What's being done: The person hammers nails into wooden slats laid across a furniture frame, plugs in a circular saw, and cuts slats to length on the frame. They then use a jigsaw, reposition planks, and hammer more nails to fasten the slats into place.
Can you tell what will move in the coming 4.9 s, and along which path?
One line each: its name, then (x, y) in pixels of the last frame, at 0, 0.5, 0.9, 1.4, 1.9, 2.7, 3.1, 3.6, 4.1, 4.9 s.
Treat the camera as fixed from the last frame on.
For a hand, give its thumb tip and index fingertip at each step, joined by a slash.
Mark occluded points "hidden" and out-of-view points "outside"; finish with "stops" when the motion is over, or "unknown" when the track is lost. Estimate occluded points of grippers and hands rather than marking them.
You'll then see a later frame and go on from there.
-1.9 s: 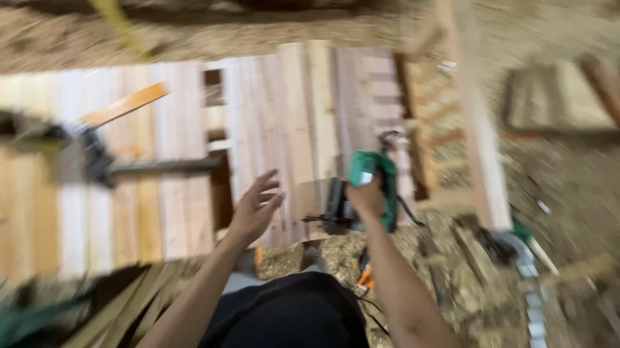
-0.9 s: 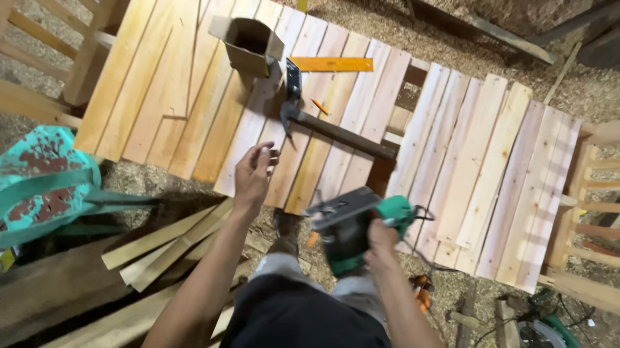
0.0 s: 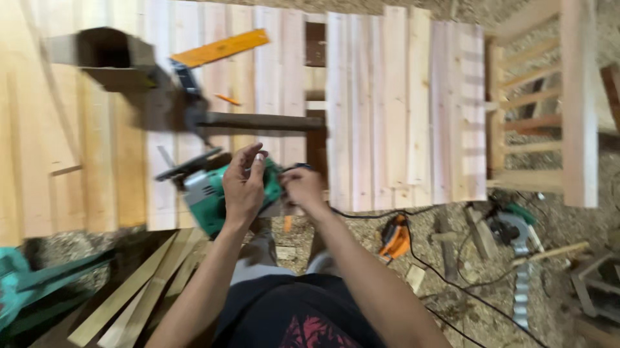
claw hammer: (250, 121) (250, 121) (250, 121) (250, 121) (250, 121) (225, 125) stops
pale wooden slat: (395, 97) (394, 85) (395, 87) (394, 91) (386, 100) (360, 102) (325, 107) (320, 101) (320, 114) (320, 119)
left hand: (260, 156)/(261, 143) (318, 194)/(319, 185) (280, 216)/(295, 196) (284, 211)/(287, 200) (341, 160)/(341, 137) (283, 148)/(289, 128) (323, 146)/(310, 117) (321, 151)/(309, 139) (302, 144)/(305, 105) (317, 139)/(306, 109)
right hand: (279, 178)/(283, 178) (375, 163)/(401, 156) (374, 164)/(396, 156) (373, 169)/(392, 156) (386, 172)/(400, 162) (337, 176)/(360, 163) (332, 173)/(330, 155) (328, 174)/(330, 160) (354, 138)/(373, 114) (332, 154)/(335, 143)

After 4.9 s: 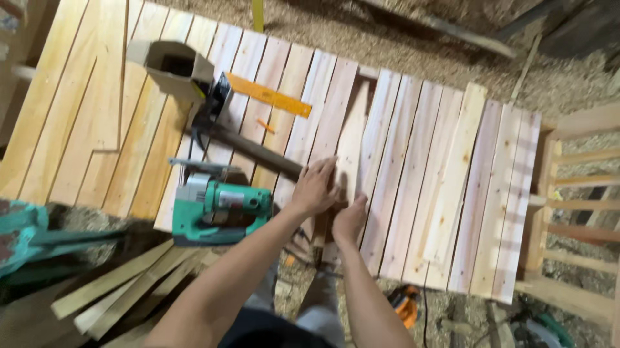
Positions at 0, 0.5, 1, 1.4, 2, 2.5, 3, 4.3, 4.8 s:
claw hammer: (250, 148) (250, 148) (250, 148) (250, 148) (250, 148) (250, 148) (250, 148) (237, 143) (248, 128)
pale wooden slat: (347, 164) (349, 153) (345, 160) (345, 162) (347, 156) (347, 158) (346, 161) (348, 143) (348, 143)
left hand: (339, 184)/(336, 152) (340, 185)/(337, 153) (330, 199)/(344, 164) (332, 198)/(344, 166) (332, 197)/(344, 167) (332, 197)/(345, 168) (331, 198)/(343, 168) (198, 90)/(193, 80) (202, 55)/(203, 56)
right hand: (351, 202)/(357, 192) (341, 199)/(354, 188) (329, 250)/(336, 224) (337, 254)/(334, 234) (337, 253)/(336, 235) (335, 251)/(334, 231) (333, 251)/(333, 233) (273, 161)/(278, 148) (291, 167)/(300, 166)

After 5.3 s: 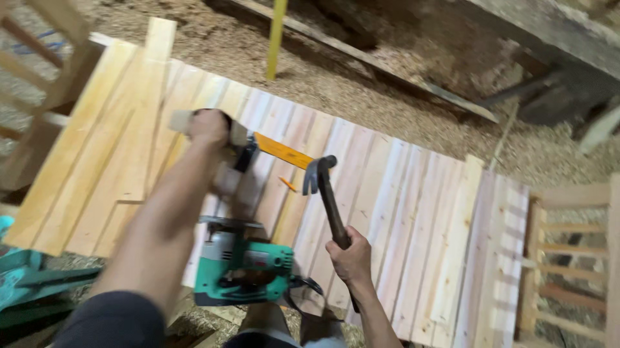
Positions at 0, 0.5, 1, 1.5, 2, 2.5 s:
claw hammer: (333, 217) (383, 217) (405, 228) (401, 237) (403, 234) (409, 181)
left hand: (224, 125)/(221, 122) (298, 115)/(300, 112) (361, 155)/(363, 147) (380, 153)/(376, 126) (375, 161)/(365, 135) (377, 162)/(365, 134)
right hand: (330, 242)/(337, 243) (367, 235)/(372, 239) (391, 235)/(392, 246) (388, 249)/(392, 257) (390, 245)/(392, 251) (396, 198)/(391, 206)

